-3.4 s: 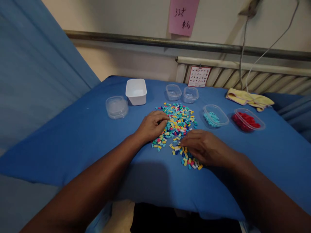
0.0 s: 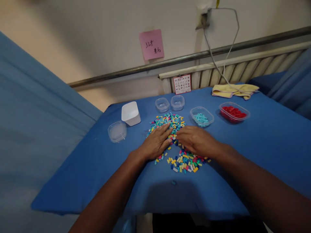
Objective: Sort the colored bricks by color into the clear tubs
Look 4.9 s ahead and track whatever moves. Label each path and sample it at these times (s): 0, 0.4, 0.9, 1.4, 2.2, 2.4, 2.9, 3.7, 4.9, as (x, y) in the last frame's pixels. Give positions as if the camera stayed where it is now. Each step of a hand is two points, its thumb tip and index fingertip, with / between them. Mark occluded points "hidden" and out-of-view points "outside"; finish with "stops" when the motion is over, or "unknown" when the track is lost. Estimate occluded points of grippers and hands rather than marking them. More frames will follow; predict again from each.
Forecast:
smaller pile of mixed colored bricks: (187, 162) (187, 162) (187, 162) (189, 167) (188, 167) (187, 167) (184, 168) (180, 169) (191, 156)
left hand: (172, 141)/(174, 130) (177, 134)/(178, 124) (176, 142)/(177, 131) (169, 145)/(169, 132) (149, 117)/(153, 118) (147, 117)/(154, 120) (148, 118)/(155, 121) (150, 118)/(156, 122) (152, 119)/(156, 125)
right hand: (180, 140)/(178, 142) (185, 144)/(185, 147) (185, 144)/(188, 147) (180, 168)/(184, 167) (182, 151)/(182, 154) (180, 155)/(176, 155) (177, 160)/(175, 161) (170, 158)/(166, 160) (170, 165)/(171, 167)

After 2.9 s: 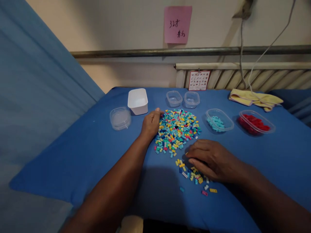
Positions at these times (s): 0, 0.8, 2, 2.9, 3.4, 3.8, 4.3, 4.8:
smaller pile of mixed colored bricks: (196, 173) (193, 175) (208, 162) (198, 171) stops
light blue brick: hidden hidden hidden hidden hidden (176, 146) (191, 135) (222, 117)
left hand: (159, 108)/(165, 114) (160, 109)/(165, 115) (162, 111)/(164, 118) stops
right hand: (189, 163)/(185, 163) (179, 158)/(174, 160) (177, 165)/(178, 168) (185, 147)/(183, 149) (180, 150)/(179, 151) (179, 149)/(179, 152) (195, 138)/(192, 136) (225, 118)/(220, 117)

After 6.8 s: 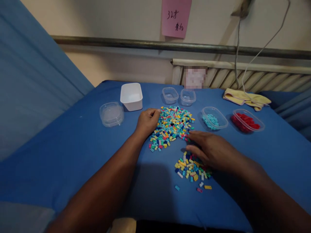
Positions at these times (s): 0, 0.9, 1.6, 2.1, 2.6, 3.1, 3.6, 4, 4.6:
light blue brick: hidden hidden hidden hidden hidden (177, 136) (210, 115) hidden hidden
right hand: (185, 146)/(185, 139) (196, 140)/(183, 135) (197, 140)/(188, 140) (192, 142)/(186, 142) (187, 142)/(184, 144) (183, 140)/(178, 139) (212, 118)/(207, 115) (184, 139)/(174, 135) (189, 142)/(178, 141)

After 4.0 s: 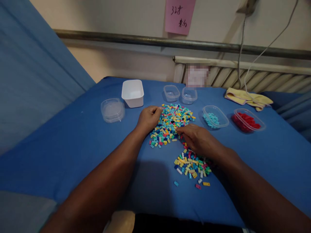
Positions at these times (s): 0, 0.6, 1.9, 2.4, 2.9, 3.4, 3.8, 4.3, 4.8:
smaller pile of mixed colored bricks: (194, 164) (194, 164) (194, 164) (194, 164) (194, 164) (194, 164) (194, 164) (197, 157) (195, 161)
light blue brick: hidden hidden (184, 131) (208, 114) hidden hidden hidden hidden hidden
right hand: (184, 137)/(174, 132) (189, 140)/(178, 139) (186, 133)/(185, 134) (209, 116)/(206, 114) (183, 131)/(178, 128) (176, 143)/(170, 133) (177, 138)/(174, 126) (173, 170)/(165, 149) (183, 170)/(170, 164)

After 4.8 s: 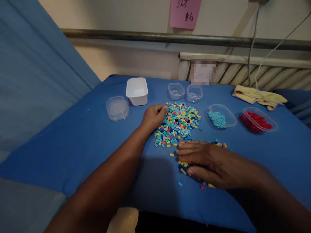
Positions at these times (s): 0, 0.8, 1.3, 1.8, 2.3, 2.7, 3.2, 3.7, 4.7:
light blue brick: hidden hidden hidden hidden (180, 136) (214, 112) hidden hidden hidden
light blue brick: hidden hidden hidden hidden hidden hidden hidden (174, 137) (222, 113)
right hand: (188, 169)/(174, 163) (196, 143)/(186, 140) (196, 136)/(190, 132) (189, 135)/(183, 134) (184, 138)/(184, 143) (215, 116)/(210, 113) (189, 142)/(182, 141) (179, 140)/(178, 142) (225, 112)/(222, 108)

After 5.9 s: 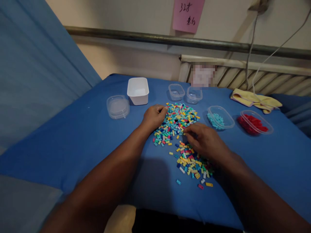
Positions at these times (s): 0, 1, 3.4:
light blue brick: (184, 133) (190, 125) hidden
right hand: (188, 134)/(184, 133) (193, 129)/(190, 127) (196, 129)/(188, 129)

